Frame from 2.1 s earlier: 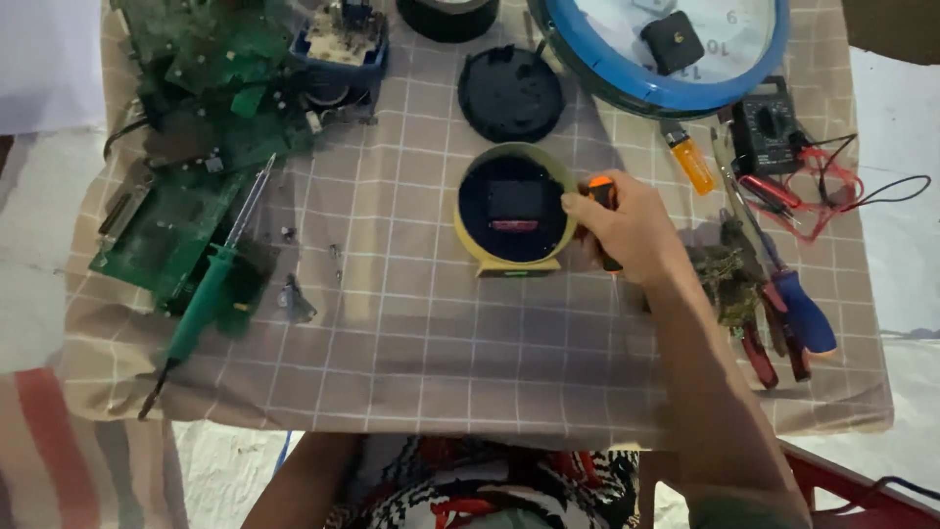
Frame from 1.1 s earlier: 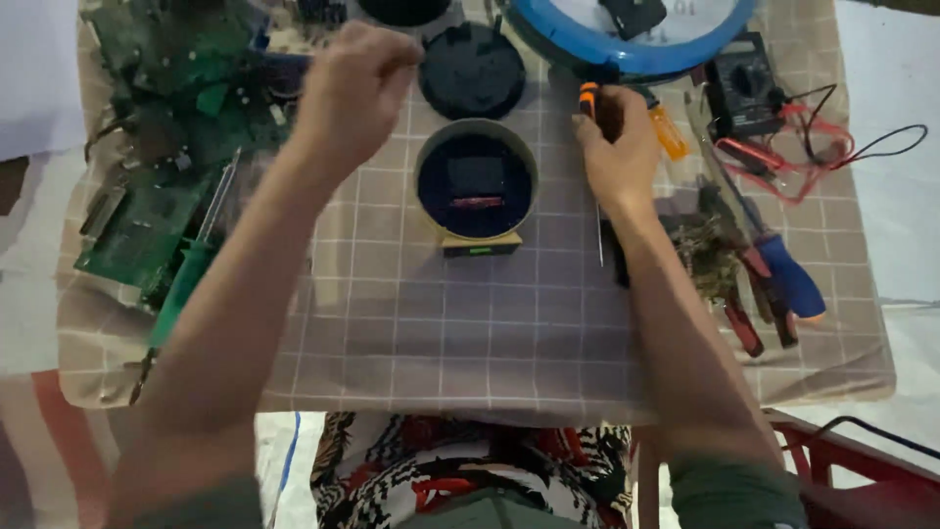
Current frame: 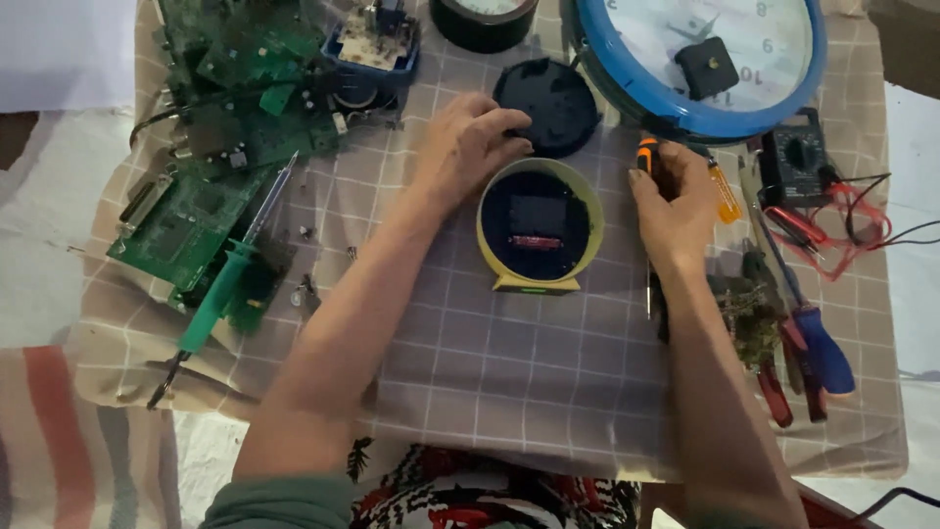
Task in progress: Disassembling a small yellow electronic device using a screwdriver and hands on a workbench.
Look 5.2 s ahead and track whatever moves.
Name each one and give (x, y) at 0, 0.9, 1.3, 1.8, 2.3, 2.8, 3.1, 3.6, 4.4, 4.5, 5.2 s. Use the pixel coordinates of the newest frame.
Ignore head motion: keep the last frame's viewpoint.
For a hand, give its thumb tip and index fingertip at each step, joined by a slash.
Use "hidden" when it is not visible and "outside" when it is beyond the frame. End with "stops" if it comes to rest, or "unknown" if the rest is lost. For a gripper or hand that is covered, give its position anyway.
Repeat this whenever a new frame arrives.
black round back cover with barcode: (545, 107) (537, 80) (593, 172) (598, 165) (632, 147) (649, 158) (591, 187) (565, 210) (577, 192) (567, 197) (551, 211)
orange and black screwdriver: (648, 176) (631, 152) stops
left hand: (527, 144)/(523, 118) (483, 102)/(482, 107) (510, 161)/(517, 164) (483, 140)/(496, 131) (495, 149)/(494, 155) (491, 145)/(489, 170) (484, 139)/(492, 157) (491, 141)/(494, 162) (488, 146)/(502, 156) (489, 148)/(502, 155) (506, 162)/(506, 166)
right hand: (640, 174)/(660, 148) (675, 167)/(680, 151) (634, 199)/(696, 129) (621, 184)/(627, 201) (685, 173)/(694, 199) (705, 121)/(701, 101) (626, 132)/(628, 104) (578, 153)/(566, 127) (602, 130)/(602, 113) (591, 133)/(587, 118) (570, 160)/(562, 135)

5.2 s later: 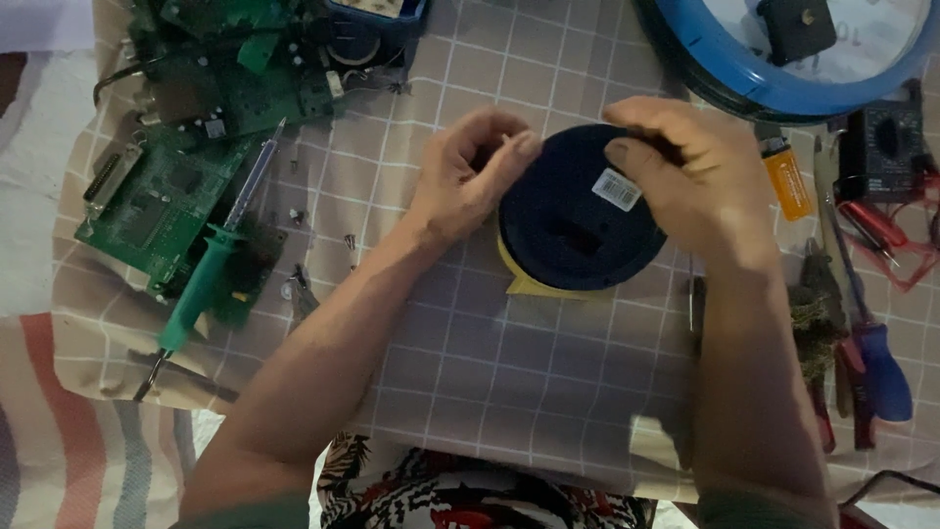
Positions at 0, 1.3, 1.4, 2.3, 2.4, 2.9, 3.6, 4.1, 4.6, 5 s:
black round back cover with barcode: (583, 207) (587, 203) (581, 207) (581, 212) (581, 212) (584, 210) (596, 205) (597, 201) (587, 213) (624, 189)
left hand: (533, 149)/(533, 151) (527, 151)/(536, 150) (531, 148)/(537, 156) (541, 148)/(541, 147) (541, 147)/(543, 150) (517, 111)/(533, 120) (502, 110)/(528, 124) (500, 123)/(527, 126) (514, 118)/(530, 124) (511, 122)/(530, 126)
right hand: (614, 146)/(606, 113) (642, 196)/(637, 181) (648, 190)/(642, 196) (637, 209)/(634, 167) (636, 209)/(635, 168) (638, 202)/(644, 174) (671, 195)/(673, 184) (678, 198)/(674, 199) (646, 198)/(646, 183) (700, 190)/(693, 157)

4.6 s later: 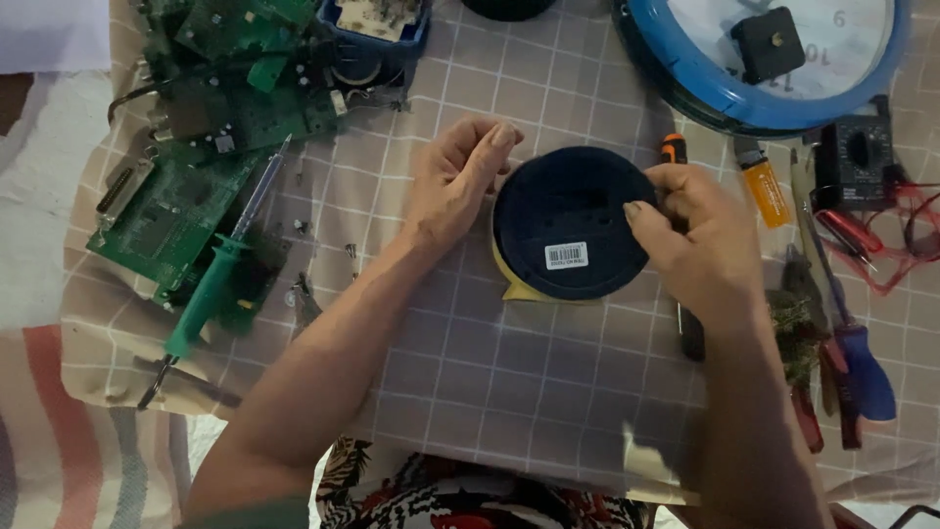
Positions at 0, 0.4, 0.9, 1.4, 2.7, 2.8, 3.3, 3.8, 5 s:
yellow round clock body: (514, 282) (514, 282) (514, 282) (514, 282) (576, 182) (575, 177) (606, 167) (604, 172) (597, 166)
black round back cover with barcode: (576, 223) (610, 201) (572, 212) (571, 223) (617, 173) (617, 174) (611, 170) (613, 173) (635, 164)
left hand: (506, 135)/(521, 141) (503, 139)/(521, 143) (501, 125)/(521, 137) (526, 155)/(534, 159) (540, 160)/(540, 118) (578, 197)/(559, 117) (550, 188)/(542, 109) (561, 196)/(552, 107) (556, 200)/(561, 112)
right hand: (630, 209)/(630, 194) (680, 201)/(673, 171) (625, 208)/(628, 196) (619, 212)/(624, 198) (671, 159)/(660, 169) (675, 167)/(665, 175) (625, 207)/(656, 149) (625, 212)/(672, 142) (656, 216)/(702, 151)

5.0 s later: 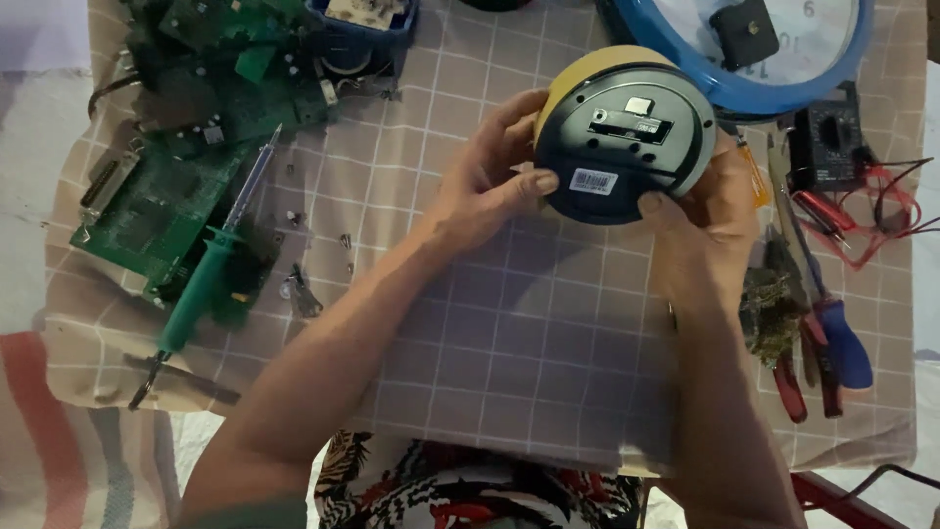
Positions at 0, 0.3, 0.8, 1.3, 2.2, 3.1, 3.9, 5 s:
yellow round clock body: (602, 121) (604, 127) (565, 132) (572, 138) (572, 146) (568, 146) (572, 157) (559, 137)
black round back cover with barcode: (624, 144) (631, 146) (593, 153) (603, 164) (603, 169) (613, 180) (709, 149) (688, 133)
left hand: (549, 181)/(551, 95) (539, 177)/(540, 94) (485, 127)/(556, 151) (515, 130)/(564, 160) (502, 135)/(554, 169) (503, 140)/(554, 176) (493, 132)/(564, 151) (478, 119)/(546, 135)
right hand: (645, 195)/(686, 130) (656, 196)/(680, 154) (621, 204)/(645, 167) (651, 195)/(672, 198) (659, 207)/(670, 225) (669, 217)/(684, 220) (755, 199)/(765, 186) (688, 195)/(702, 144)

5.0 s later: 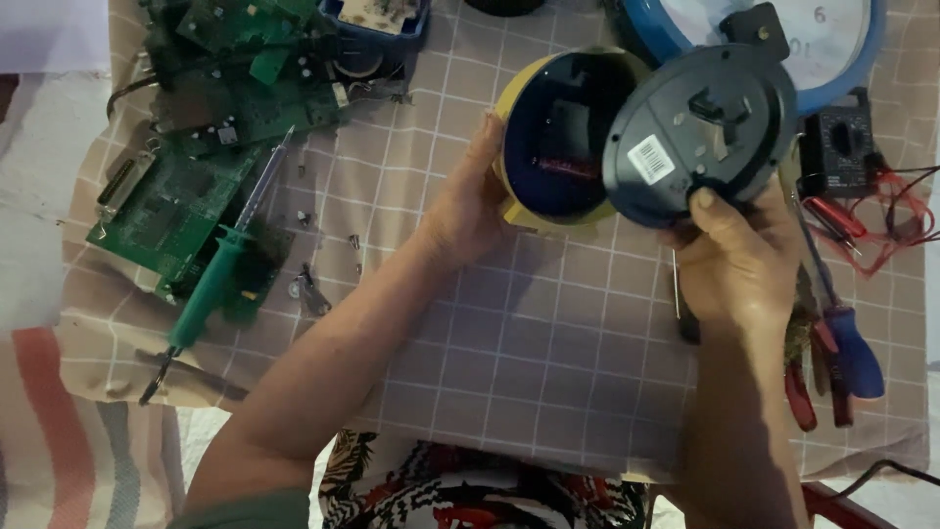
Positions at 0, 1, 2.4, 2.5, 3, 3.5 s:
yellow round clock body: (570, 140) (569, 141) (571, 139) (575, 139) (567, 141) (549, 141)
black round back cover with barcode: (699, 137) (718, 132) (722, 135) (741, 139) (724, 142) (616, 167)
right hand: (699, 198)/(713, 147) (715, 195)/(749, 147) (724, 198)/(755, 135) (747, 199)/(773, 157) (787, 179)/(825, 145) (632, 109)/(616, 79)

